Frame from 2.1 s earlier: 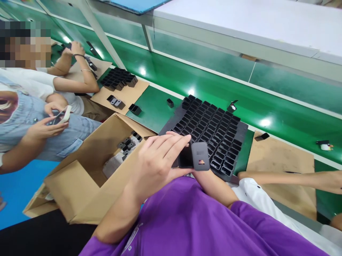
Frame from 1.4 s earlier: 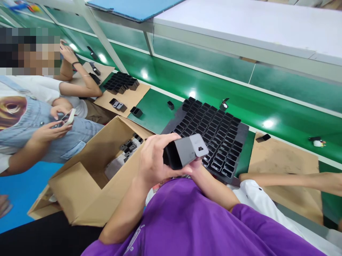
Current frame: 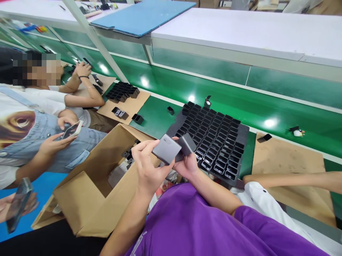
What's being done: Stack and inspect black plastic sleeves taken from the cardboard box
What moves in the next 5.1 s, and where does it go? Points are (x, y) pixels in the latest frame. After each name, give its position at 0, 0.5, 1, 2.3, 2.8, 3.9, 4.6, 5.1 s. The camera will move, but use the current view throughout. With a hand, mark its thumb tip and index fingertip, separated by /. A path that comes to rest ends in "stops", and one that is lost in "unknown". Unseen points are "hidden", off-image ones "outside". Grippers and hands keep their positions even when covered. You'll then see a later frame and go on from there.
bunch of black plastic sleeves: (175, 148) (176, 148) (178, 151) (184, 151) (195, 175) (191, 204) (184, 218) (173, 228)
left hand: (172, 154)/(159, 140) (182, 162)/(165, 143) (179, 165)/(169, 149) (180, 161)/(173, 143) (183, 178)/(180, 163) (188, 214)/(192, 192) (182, 238)/(189, 197) (173, 253)/(174, 206)
right hand: (180, 143)/(171, 140) (180, 140)/(167, 135) (180, 142)/(169, 135) (194, 148)/(175, 142) (203, 177)/(202, 171) (190, 204)/(191, 198) (181, 209)/(175, 185) (169, 213)/(166, 196)

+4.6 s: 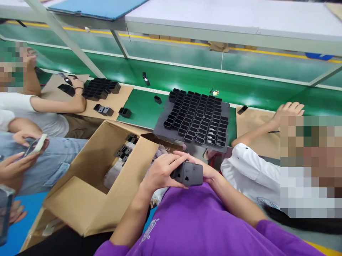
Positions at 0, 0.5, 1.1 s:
bunch of black plastic sleeves: (187, 173) (180, 182) (178, 192)
left hand: (189, 187)/(189, 154) (183, 198)/(177, 160) (177, 204)/(177, 181)
right hand: (183, 165)/(175, 153) (174, 173)/(168, 165) (172, 193)/(167, 168)

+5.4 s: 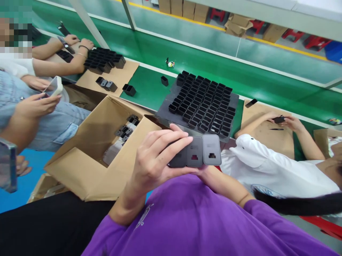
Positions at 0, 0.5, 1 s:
bunch of black plastic sleeves: (194, 151) (193, 143) (196, 144)
left hand: (196, 164)/(192, 139) (195, 158)/(192, 133) (188, 152)/(196, 136)

